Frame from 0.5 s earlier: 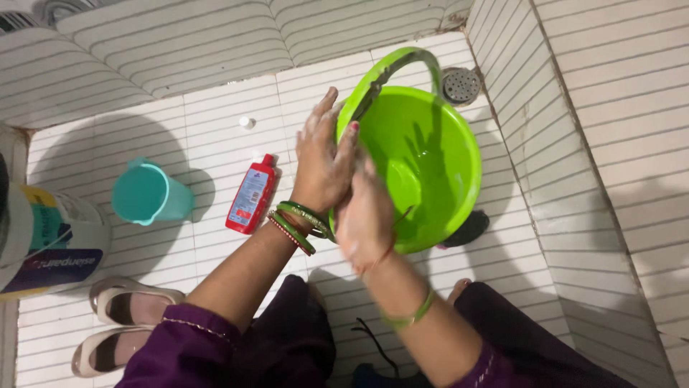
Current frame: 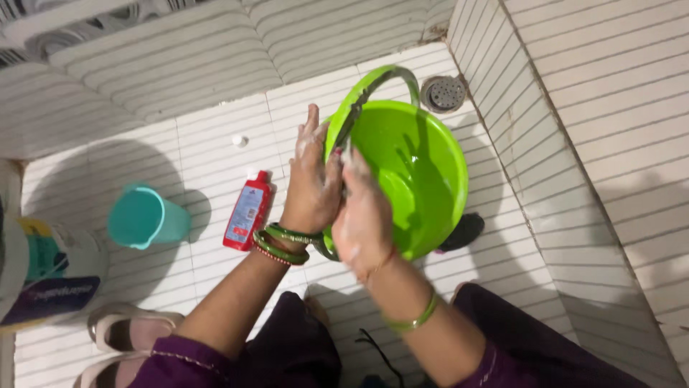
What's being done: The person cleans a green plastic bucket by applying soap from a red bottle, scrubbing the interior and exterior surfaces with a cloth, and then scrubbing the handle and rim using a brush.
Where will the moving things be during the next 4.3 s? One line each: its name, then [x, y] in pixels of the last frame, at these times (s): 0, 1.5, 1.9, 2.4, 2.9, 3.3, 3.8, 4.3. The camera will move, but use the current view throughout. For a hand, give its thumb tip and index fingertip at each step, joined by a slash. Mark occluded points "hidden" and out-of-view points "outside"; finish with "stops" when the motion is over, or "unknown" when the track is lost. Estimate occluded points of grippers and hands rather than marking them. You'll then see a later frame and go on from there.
green plastic bucket: [398, 178] [375, 175] [397, 165] [402, 171] [392, 161] [392, 149] [374, 131] [356, 138]
black scrub brush with pink bristles: [462, 232] hidden hidden hidden [523, 264] [411, 183] [288, 114] [279, 112]
dark green scrubbing cloth: hidden [509, 161] hidden hidden hidden hidden hidden [425, 196]
left hand: [338, 149]/[330, 114] [260, 127]/[280, 128] [278, 149]/[288, 154] [285, 160]/[297, 163] [278, 149]/[295, 139] [292, 140]/[304, 124] [269, 136]/[281, 114] [267, 133]/[281, 109]
right hand: [356, 160]/[346, 135] [519, 164]/[521, 159] [483, 240]/[488, 240] [478, 262]/[482, 256] [507, 270]/[500, 249] [406, 210]/[397, 171] [285, 156]/[290, 112] [277, 144]/[267, 99]

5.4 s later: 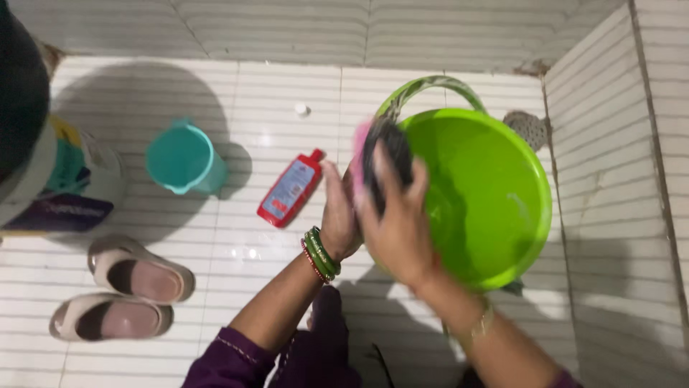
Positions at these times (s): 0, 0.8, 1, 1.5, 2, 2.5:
green plastic bucket: [465, 198] [449, 225] [445, 230] [449, 241] [447, 247] [443, 245]
black scrub brush with pink bristles: [382, 164] [402, 161] [443, 127] [439, 136] [463, 124] [473, 144]
left hand: [325, 161]/[375, 141] [359, 152]/[376, 171] [367, 153]/[392, 161] [354, 134]/[405, 169] [339, 125]/[418, 153] [345, 122]/[422, 144]
right hand: [363, 192]/[385, 137] [399, 190]/[400, 141] [434, 170]/[424, 136] [449, 171]/[421, 165] [439, 165]/[420, 150] [456, 185]/[447, 169]

